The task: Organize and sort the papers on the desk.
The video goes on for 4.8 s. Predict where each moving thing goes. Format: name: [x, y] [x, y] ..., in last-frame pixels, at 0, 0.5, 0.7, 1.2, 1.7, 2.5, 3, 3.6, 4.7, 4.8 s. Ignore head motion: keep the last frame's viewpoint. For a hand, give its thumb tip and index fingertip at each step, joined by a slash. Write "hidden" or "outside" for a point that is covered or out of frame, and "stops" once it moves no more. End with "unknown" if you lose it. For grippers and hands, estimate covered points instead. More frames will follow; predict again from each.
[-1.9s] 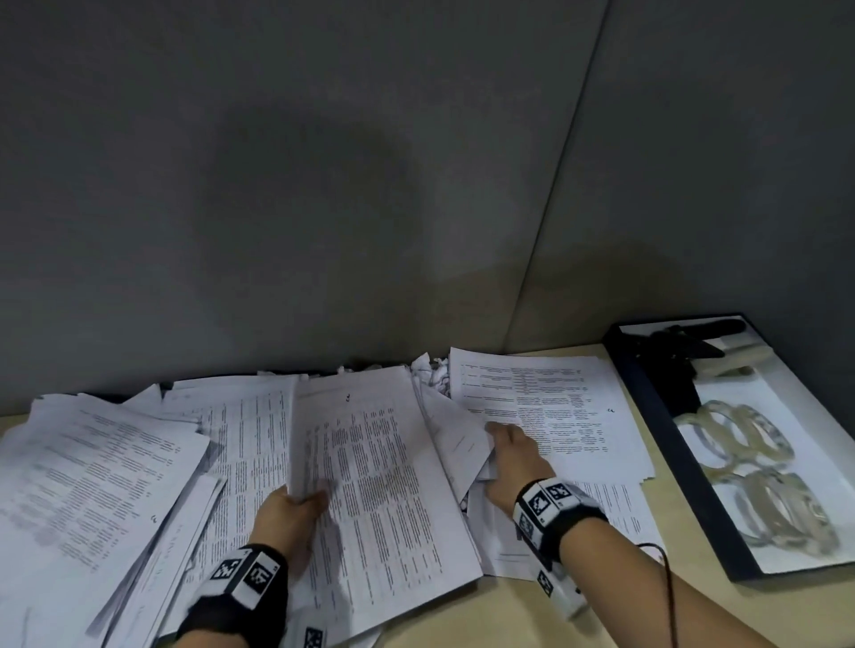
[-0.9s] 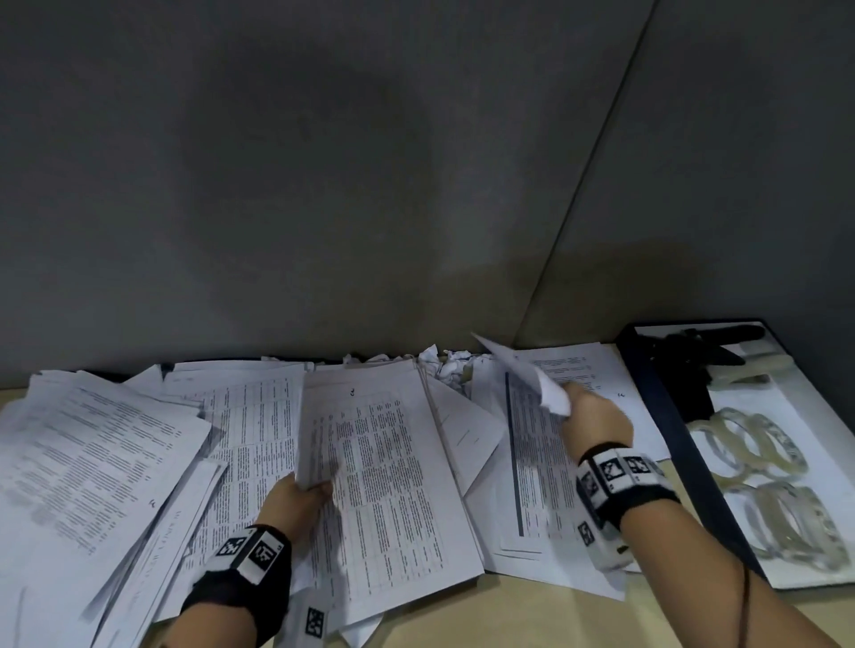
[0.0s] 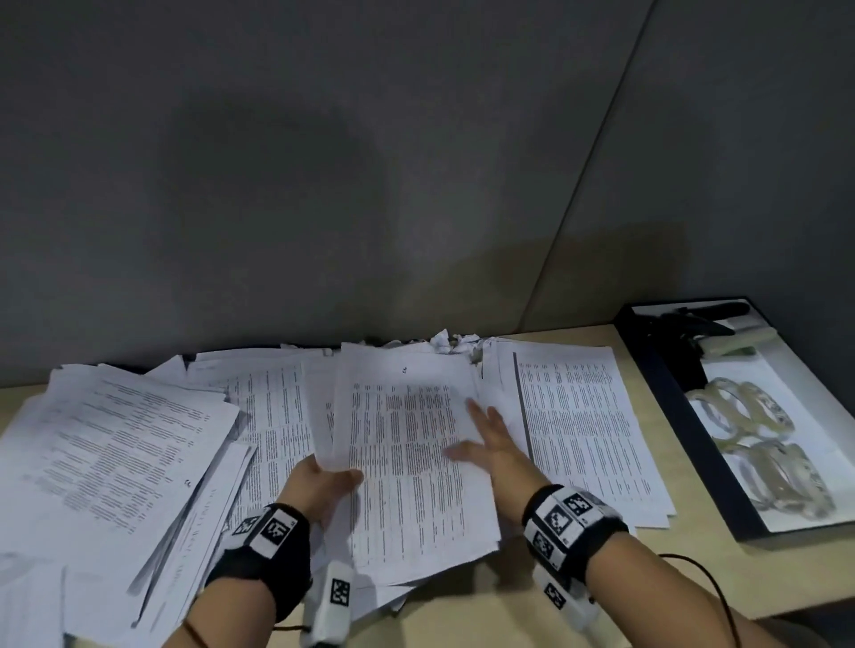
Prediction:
stack of printed papers: [401, 468] [393, 382] [385, 349] [391, 388] [421, 410] [431, 456] [431, 457] [432, 457] [417, 446] [411, 444]
printed sheet: [412, 457] [408, 386] [403, 356] [393, 392] [421, 410] [431, 456] [431, 457] [433, 457] hidden hidden
printed sheets with dark stripe: [577, 428] [577, 428] [577, 428] [577, 428] [577, 428] [577, 428] [595, 410] [596, 414] [425, 429] [414, 429]
left hand: [359, 478]/[346, 470] [349, 417]/[339, 413] [342, 397]/[325, 364] [362, 413]/[346, 385] [376, 418]/[375, 421] [382, 459]/[376, 461] [383, 462]/[376, 464] [383, 461]/[378, 464] [350, 432]/[368, 448] [334, 420]/[359, 439]
right hand: [464, 482]/[432, 443] [445, 385]/[471, 340] [440, 360]/[470, 307] [449, 389]/[453, 370] [473, 395]/[478, 365] [582, 454]/[646, 427] [573, 451]/[630, 435] [626, 446]/[622, 433] [490, 458]/[482, 427] [480, 462]/[471, 431]

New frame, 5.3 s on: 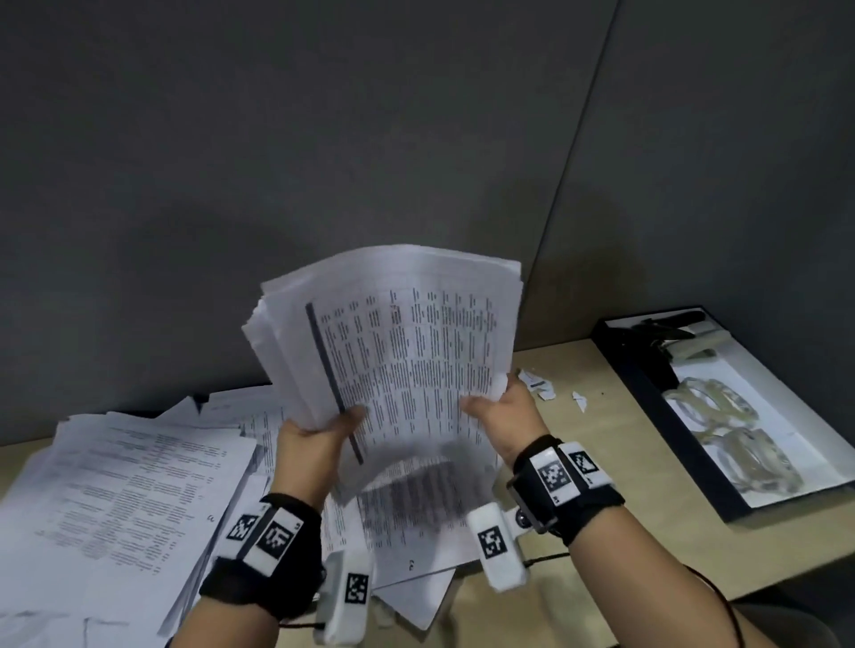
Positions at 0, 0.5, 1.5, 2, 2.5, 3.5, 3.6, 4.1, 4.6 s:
stack of printed papers: [398, 363] [410, 419] [517, 411] [598, 482] [598, 493] [556, 434] stops
printed sheets with dark stripe: [407, 363] [374, 440] [566, 418] [683, 450] [674, 447] hidden hidden hidden hidden
bundle of printed text pages: [134, 508] [134, 508] [134, 508] [134, 508] [134, 508] [134, 508] [134, 508] [149, 506] [168, 505]
left hand: [366, 409]/[350, 390] [366, 433]/[348, 411] [500, 439]/[491, 416] [574, 486]/[564, 476] [557, 483]/[547, 496] [285, 500]/[291, 506] [219, 532]/[223, 532] [60, 590]/[24, 622] [97, 576]/[97, 574]
right hand: [462, 399]/[464, 375] [462, 433]/[454, 397] [607, 430]/[601, 404] [697, 491]/[682, 438] [680, 501]/[681, 443] [416, 447]/[413, 453] [372, 453]/[369, 460] [207, 456]/[199, 433] [239, 470]/[221, 466]

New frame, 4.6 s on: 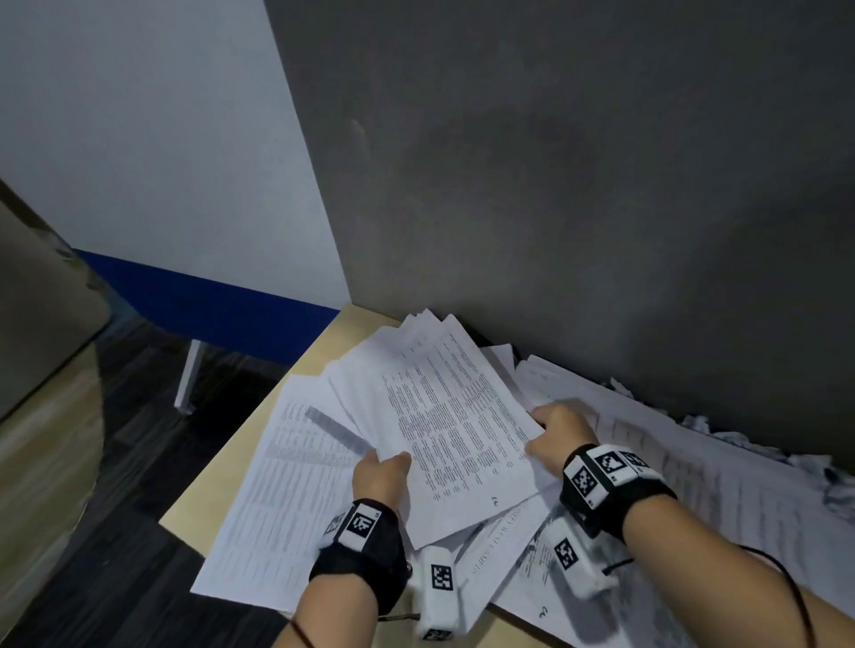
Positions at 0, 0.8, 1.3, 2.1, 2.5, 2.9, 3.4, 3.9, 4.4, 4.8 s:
bundle of printed text pages: [441, 421] [525, 423] [595, 414] [532, 419] [558, 441] [591, 455] [574, 458] [564, 437] [607, 383] [618, 416]
sheets with printed table: [281, 488] [281, 488] [281, 488] [281, 488] [324, 484] [332, 476] [347, 428] [546, 456] [661, 418] [665, 448]
left hand: [408, 458]/[403, 453] [483, 461]/[470, 431] [600, 459]/[557, 412] [319, 459]/[301, 451] [314, 480]/[240, 474] [307, 485]/[260, 465] [275, 424]/[285, 416] [466, 451]/[456, 430] [551, 417]/[554, 379] [527, 452]/[543, 433]
right hand: [540, 446]/[521, 428] [620, 437]/[617, 404] [680, 472]/[732, 422] [578, 438]/[576, 427] [597, 459]/[598, 439] [644, 479]/[648, 462] [639, 495]/[638, 471] [638, 456]/[622, 457] [727, 452]/[763, 447] [718, 490]/[721, 479]

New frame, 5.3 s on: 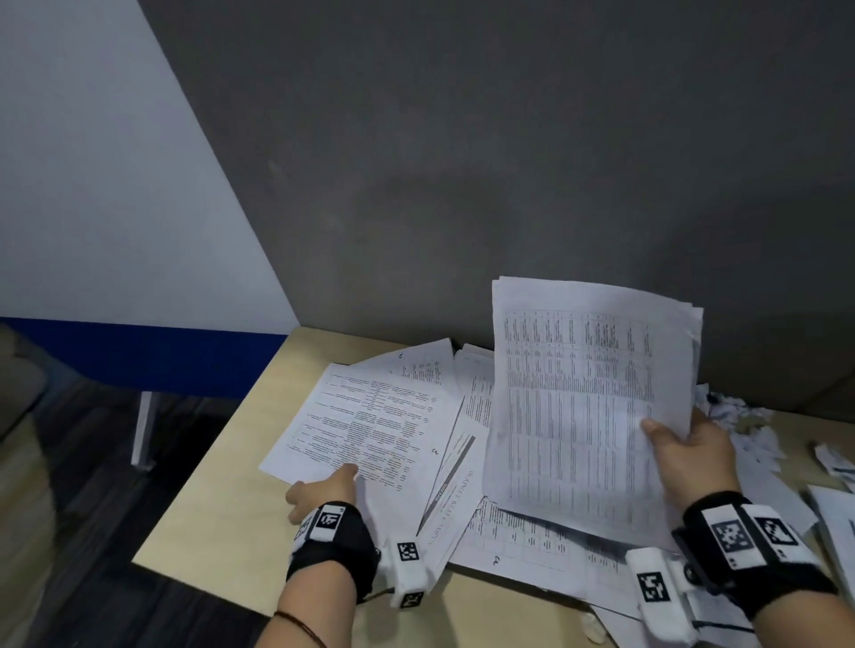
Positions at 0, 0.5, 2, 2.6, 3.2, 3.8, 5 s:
bundle of printed text pages: [590, 408] [602, 410] [585, 398] [596, 399] [594, 393] [639, 403] [647, 415]
printed text sheets: [367, 434] [369, 427] [568, 410] [605, 402] hidden hidden hidden
printed text sheets: [417, 366] [417, 366] [417, 366] [417, 366] [417, 366] [410, 434] [417, 432]
left hand: [357, 467]/[305, 492] [319, 463]/[306, 464] [470, 370]/[467, 359] [497, 365]/[491, 336] [500, 383]/[507, 361] [384, 458]/[332, 458] [352, 442]/[346, 436]
right hand: [649, 419]/[654, 404] [657, 427]/[659, 410] [677, 396]/[637, 404] [638, 395]/[664, 381] [615, 416]/[644, 398] [694, 433]/[694, 426] [698, 446]/[695, 439]

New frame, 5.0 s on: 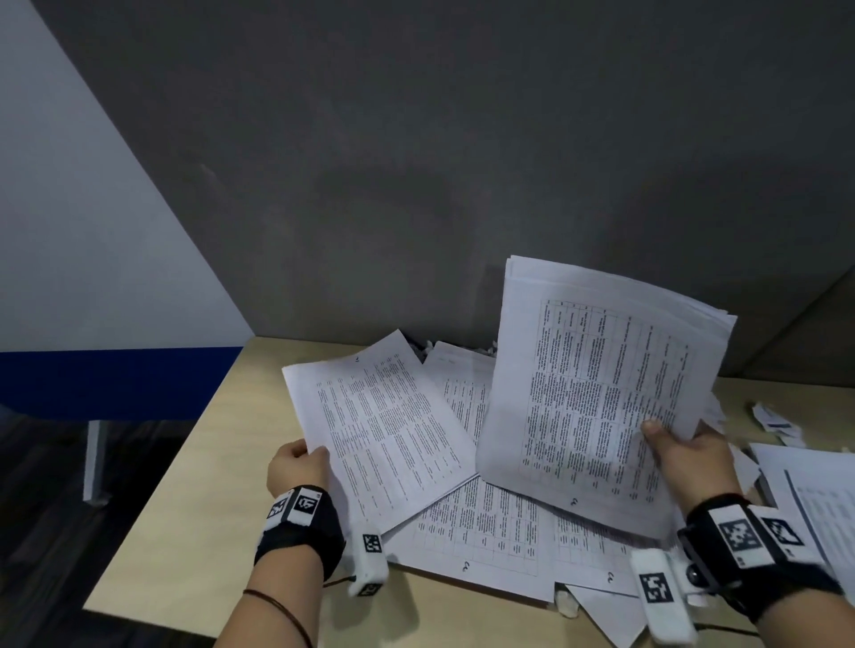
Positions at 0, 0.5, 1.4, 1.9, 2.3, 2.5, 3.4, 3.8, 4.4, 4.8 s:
bundle of printed text pages: [601, 394] [508, 394] [510, 400] [511, 392] [492, 384] [473, 435] [459, 470] [461, 479] [454, 417] [354, 411]
printed text sheets: [381, 434] [360, 398] hidden hidden hidden hidden hidden hidden hidden hidden
pile of printed pages: [478, 508] [478, 508] [478, 508] [478, 508] [478, 508] [478, 508] [484, 481] [478, 480] [487, 397] [373, 395]
left hand: [317, 451]/[311, 446] [344, 410]/[351, 412] [419, 404]/[418, 384] [421, 395]/[425, 380] [408, 403]/[413, 401] [390, 438]/[401, 416] [401, 479]/[406, 467] [400, 480]/[408, 465] [382, 433]/[387, 404] [261, 444]/[264, 411]
right hand: [648, 419]/[646, 412] [559, 408]/[554, 398] [560, 401]/[577, 372] [569, 400]/[590, 409] [554, 416]/[553, 401] [529, 444]/[523, 422] [515, 465]/[512, 437] [517, 471]/[541, 433] [506, 429]/[531, 398] [411, 431]/[420, 404]

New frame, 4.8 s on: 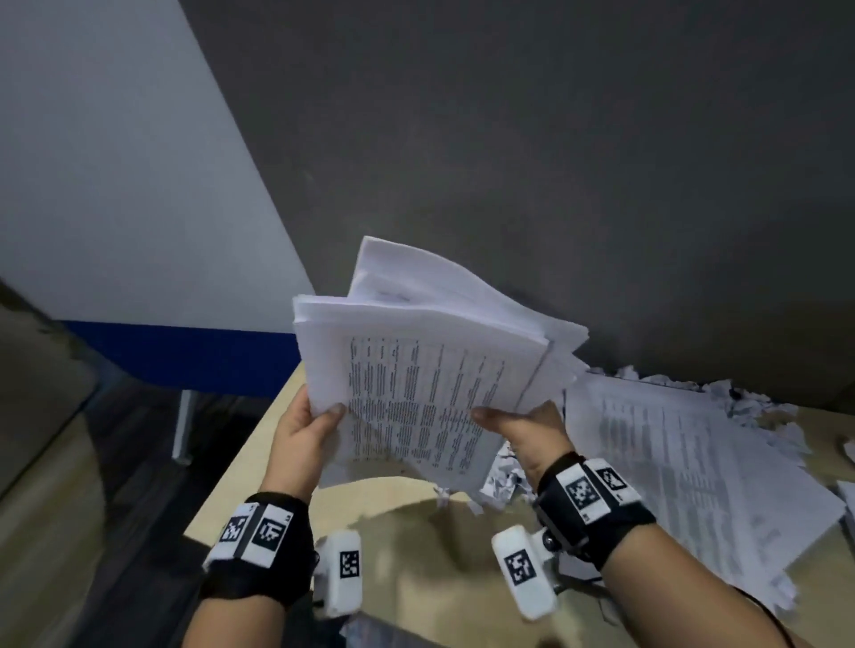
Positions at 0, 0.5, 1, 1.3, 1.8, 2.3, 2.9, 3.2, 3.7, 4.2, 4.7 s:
bundle of printed text pages: [421, 390] [336, 443] [329, 436] [338, 439] [473, 447] [541, 461] [617, 464] [586, 448] [440, 382] [378, 465] [417, 439]
pile of printed pages: [655, 468] [655, 468] [655, 468] [655, 468] [655, 468] [668, 489] [711, 475] hidden hidden hidden hidden
left hand: [340, 410]/[345, 382] [273, 462]/[256, 431] [261, 450]/[243, 416] [281, 472]/[273, 448] [406, 448]/[416, 426] [473, 450]/[485, 439] [535, 448]/[544, 430] [513, 432]/[523, 417] [381, 415]/[377, 395] [309, 466]/[302, 440] [354, 449]/[354, 443]
right hand: [471, 414]/[481, 390] [385, 435]/[397, 387] [387, 421]/[390, 386] [410, 436]/[397, 410] [541, 426]/[534, 407] [709, 512]/[758, 500] [726, 497]/[717, 473] [658, 425]/[649, 419] [503, 415]/[506, 402] [431, 469]/[438, 426] [478, 444]/[470, 425]

